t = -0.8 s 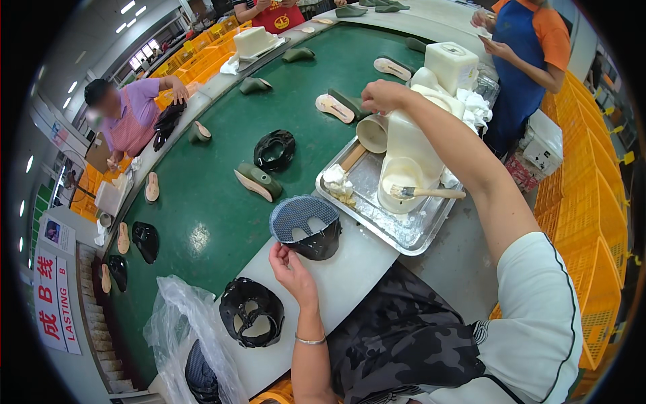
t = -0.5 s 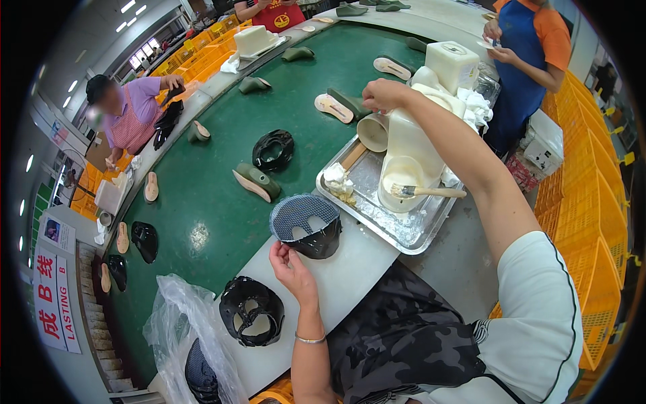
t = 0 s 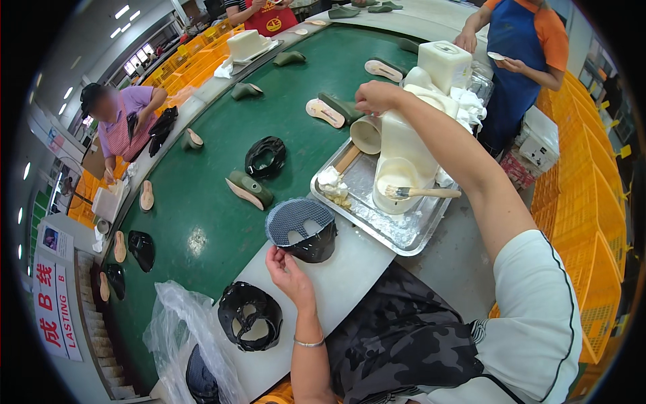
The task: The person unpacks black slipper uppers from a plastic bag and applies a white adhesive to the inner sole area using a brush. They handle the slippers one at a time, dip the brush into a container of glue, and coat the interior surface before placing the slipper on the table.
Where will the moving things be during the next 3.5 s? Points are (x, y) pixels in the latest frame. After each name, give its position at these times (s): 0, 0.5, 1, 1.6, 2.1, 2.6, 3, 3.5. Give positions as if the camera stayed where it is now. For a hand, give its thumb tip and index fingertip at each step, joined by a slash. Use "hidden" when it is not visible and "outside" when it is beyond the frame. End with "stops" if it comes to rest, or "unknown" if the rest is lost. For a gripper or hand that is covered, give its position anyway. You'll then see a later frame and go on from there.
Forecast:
right hand: (361, 107)/(368, 111) (360, 107)/(367, 112) (360, 108)/(369, 111) (359, 108)/(368, 111) (358, 108)/(368, 111) (357, 109)/(367, 112) (360, 109)/(366, 112) (337, 125)/(339, 128)

